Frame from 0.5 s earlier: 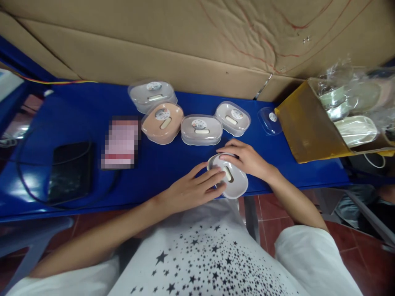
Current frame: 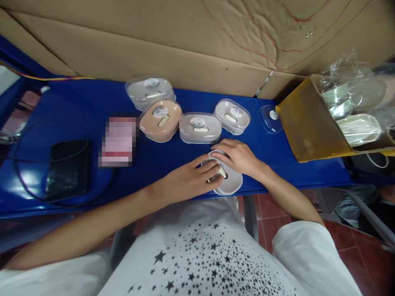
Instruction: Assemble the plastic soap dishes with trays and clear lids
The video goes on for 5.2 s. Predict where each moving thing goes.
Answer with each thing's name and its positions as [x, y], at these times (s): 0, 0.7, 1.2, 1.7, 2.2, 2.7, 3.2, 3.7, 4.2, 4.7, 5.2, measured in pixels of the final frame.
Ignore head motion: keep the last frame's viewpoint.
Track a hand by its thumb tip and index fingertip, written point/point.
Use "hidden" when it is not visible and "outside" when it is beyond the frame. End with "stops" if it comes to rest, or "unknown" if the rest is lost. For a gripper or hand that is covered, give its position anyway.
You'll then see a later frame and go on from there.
pale gray slotted soap dish: [222, 173] [219, 171] [218, 171] [215, 172] [207, 156] [198, 168] [192, 167] [221, 169] [218, 171] [217, 173] [213, 171]
cream oval tray: [223, 173] hidden hidden hidden [218, 179] [238, 159] [237, 166] [219, 169] [217, 171] [217, 173] [212, 171]
left hand: [211, 178]/[219, 179] [212, 181]/[220, 180] [215, 182]/[221, 178] [214, 185]/[220, 182] [207, 176]/[216, 166] [198, 184]/[204, 177] [192, 184]/[190, 157] [217, 185]/[221, 154] [217, 190]/[220, 159] [210, 187]/[218, 166] [207, 187]/[214, 157]
right hand: [211, 155]/[210, 152] [264, 125]/[273, 112] [262, 128]/[270, 117] [261, 128]/[269, 116] [246, 160]/[247, 141] [240, 177]/[243, 154] [240, 181]/[241, 161] [229, 188]/[230, 164] [228, 190]/[224, 172] [224, 192]/[219, 176] [264, 146]/[272, 127]

